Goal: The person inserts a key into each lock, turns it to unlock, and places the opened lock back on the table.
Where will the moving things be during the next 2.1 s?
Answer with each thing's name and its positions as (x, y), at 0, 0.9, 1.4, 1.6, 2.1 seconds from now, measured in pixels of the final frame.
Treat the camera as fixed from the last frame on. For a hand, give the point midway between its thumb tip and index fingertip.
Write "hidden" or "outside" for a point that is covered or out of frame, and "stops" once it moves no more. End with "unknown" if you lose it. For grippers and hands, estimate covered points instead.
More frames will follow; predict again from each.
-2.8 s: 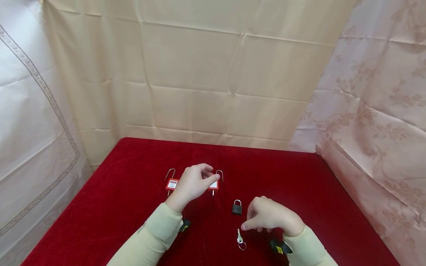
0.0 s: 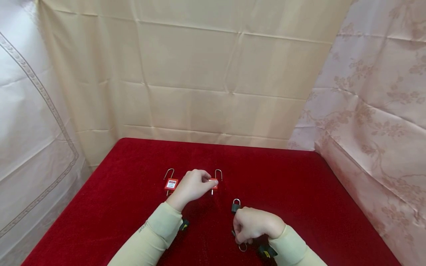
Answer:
round-headed silver key with ring: (237, 237) (242, 205) (245, 192) (247, 190) (256, 180)
left hand: (215, 181) (215, 174) (218, 175) (218, 176) (225, 181)
right hand: (239, 240) (244, 207) (248, 194) (249, 193) (257, 184)

